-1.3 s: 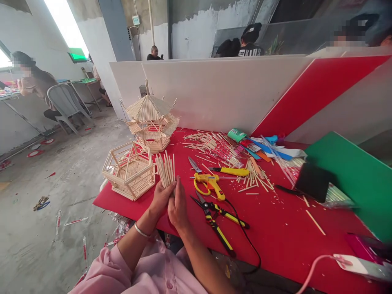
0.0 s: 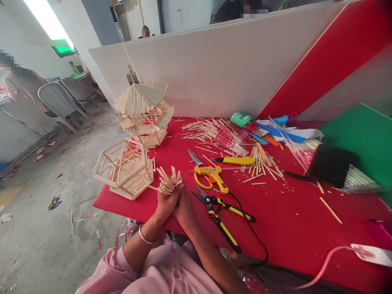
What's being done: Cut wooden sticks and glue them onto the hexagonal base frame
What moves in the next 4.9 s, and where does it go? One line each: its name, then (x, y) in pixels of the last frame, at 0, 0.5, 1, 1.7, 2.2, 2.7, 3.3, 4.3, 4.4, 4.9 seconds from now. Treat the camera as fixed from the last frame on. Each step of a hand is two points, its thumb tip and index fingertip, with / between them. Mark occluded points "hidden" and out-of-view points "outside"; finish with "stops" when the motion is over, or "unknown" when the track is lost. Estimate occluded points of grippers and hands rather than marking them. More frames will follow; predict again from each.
large bundle of wooden sticks: (170, 180) (164, 177) (169, 175) (170, 157) (175, 140) (173, 145) (170, 151) stops
small bunch of wooden sticks: hidden hidden hidden (181, 148) hidden hidden (182, 171) (170, 178) (170, 175) (176, 147)
left hand: (181, 186)/(179, 186) (179, 183)/(179, 186) (185, 186)/(182, 181) (181, 165)/(178, 174) (172, 153)/(172, 153) (171, 151)/(169, 147) (180, 159)/(183, 162) (167, 181)/(170, 183) (168, 177)/(172, 178) (173, 154)/(176, 153)
right hand: (171, 193)/(179, 174) (177, 202)/(181, 179) (173, 173)/(171, 169) (175, 153)/(176, 152) unknown

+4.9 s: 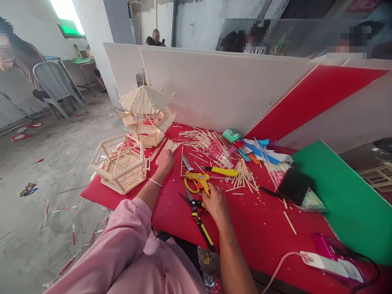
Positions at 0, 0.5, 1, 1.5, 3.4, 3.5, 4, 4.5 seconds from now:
small bunch of wooden sticks: (172, 149) (174, 152) (164, 181) (164, 188) (164, 188) (168, 189) (163, 186) (185, 144)
yellow hot glue gun: (199, 180) (200, 179) (200, 178) (198, 180) (190, 180) stops
single wooden stick: hidden hidden hidden hidden (152, 179) (152, 184) (141, 199) hidden
left hand: (168, 155)/(171, 155) (173, 159)/(174, 164) (157, 189)/(160, 192) (157, 194)/(157, 194) (161, 188)/(161, 194) (160, 185)/(158, 195) (143, 199)/(144, 201) unknown
right hand: (205, 190)/(206, 182) (204, 189)/(205, 182) (204, 187)/(204, 183) (201, 190)/(205, 186) (162, 195)/(162, 207) (162, 193)/(163, 204) (161, 191)/(167, 201) (177, 147)/(177, 154)

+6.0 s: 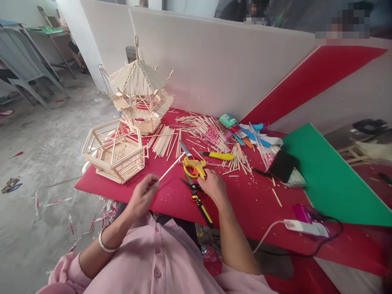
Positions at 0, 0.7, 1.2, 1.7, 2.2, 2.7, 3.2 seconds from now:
yellow hot glue gun: (197, 167) (212, 169) (196, 164) stops
black and yellow cutting pliers: (197, 195) (197, 195) (197, 195) (194, 200) (152, 180) stops
single wooden stick: (170, 169) (173, 170) (160, 176) (120, 164) (119, 157) (124, 157) (125, 158)
left hand: (159, 181)/(159, 185) (165, 182)/(164, 188) (143, 186)/(148, 188) (104, 181)/(111, 177) (98, 167)/(107, 168) (103, 166)/(112, 166) (103, 165)/(111, 169)
right hand: (200, 177)/(201, 174) (218, 180)/(218, 178) (197, 208)/(203, 187) (206, 214)/(204, 192) (178, 199)/(157, 189) (168, 196)/(151, 187) (168, 194)/(152, 189)

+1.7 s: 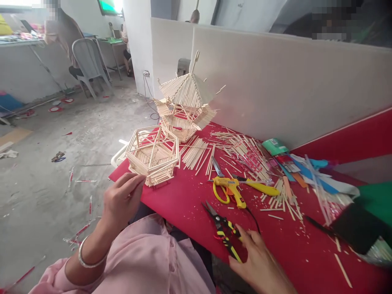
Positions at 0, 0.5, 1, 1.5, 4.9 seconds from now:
black and yellow cutting pliers: (224, 229) (195, 200) (186, 196) (186, 195) (198, 217)
single wooden stick: (158, 169) (159, 163) (162, 164) (162, 165) (195, 197)
left hand: (141, 182)/(148, 180) (139, 167)/(144, 169) (142, 167)/(148, 168) (142, 166)/(147, 170) (197, 203)/(187, 213)
right hand: (233, 250)/(233, 223) (211, 225)/(188, 206) (196, 216)/(178, 199) (196, 213)/(178, 201) (194, 237)/(195, 206)

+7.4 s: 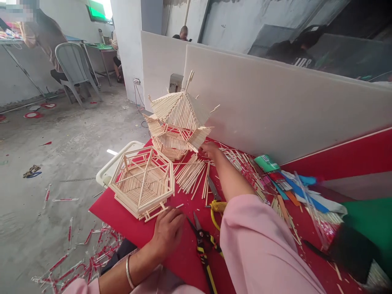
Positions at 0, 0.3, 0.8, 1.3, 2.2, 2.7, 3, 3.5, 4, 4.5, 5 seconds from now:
yellow hot glue gun: (219, 207) (219, 207) (219, 207) (219, 207) (219, 207) (224, 208) (229, 208) (230, 209) (231, 205) (223, 206) (213, 208)
short wooden stick piece: hidden (206, 165) (163, 198) (158, 200) (157, 201) (156, 200) (157, 201) (157, 202) (157, 200) (155, 182) (137, 167)
left hand: (180, 218)/(188, 218) (183, 243)/(192, 240) (162, 197)/(156, 199) (155, 196)/(153, 199) (157, 199)/(149, 201) (157, 199)/(149, 199) (156, 198)/(149, 200) (155, 200)/(148, 202) (156, 200)/(149, 202) (152, 183)/(145, 185) (135, 171)/(130, 175)

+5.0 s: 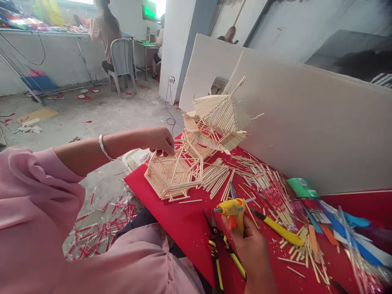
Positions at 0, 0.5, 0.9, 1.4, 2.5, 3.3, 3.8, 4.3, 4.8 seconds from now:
yellow hot glue gun: (233, 210) (230, 217) (224, 216) (226, 220) (233, 218) (230, 218) (231, 218) (236, 224) (238, 226)
short wooden stick piece: (175, 153) (174, 150) (172, 145) (187, 162) (200, 167) (201, 166) (190, 153) stops
left hand: (173, 156)/(168, 157) (167, 147)/(166, 154) (159, 152)/(158, 158) (187, 160)/(183, 161) (197, 167)/(197, 169) (198, 168)/(197, 169) (190, 152)/(186, 152) stops
right hand: (225, 218)/(226, 213) (221, 226)/(223, 219) (218, 224)/(219, 218) (219, 227)/(218, 222) (226, 225)/(223, 219) (223, 225)/(222, 220) (224, 226)/(221, 220) (228, 231)/(222, 226) (230, 231)/(224, 224)

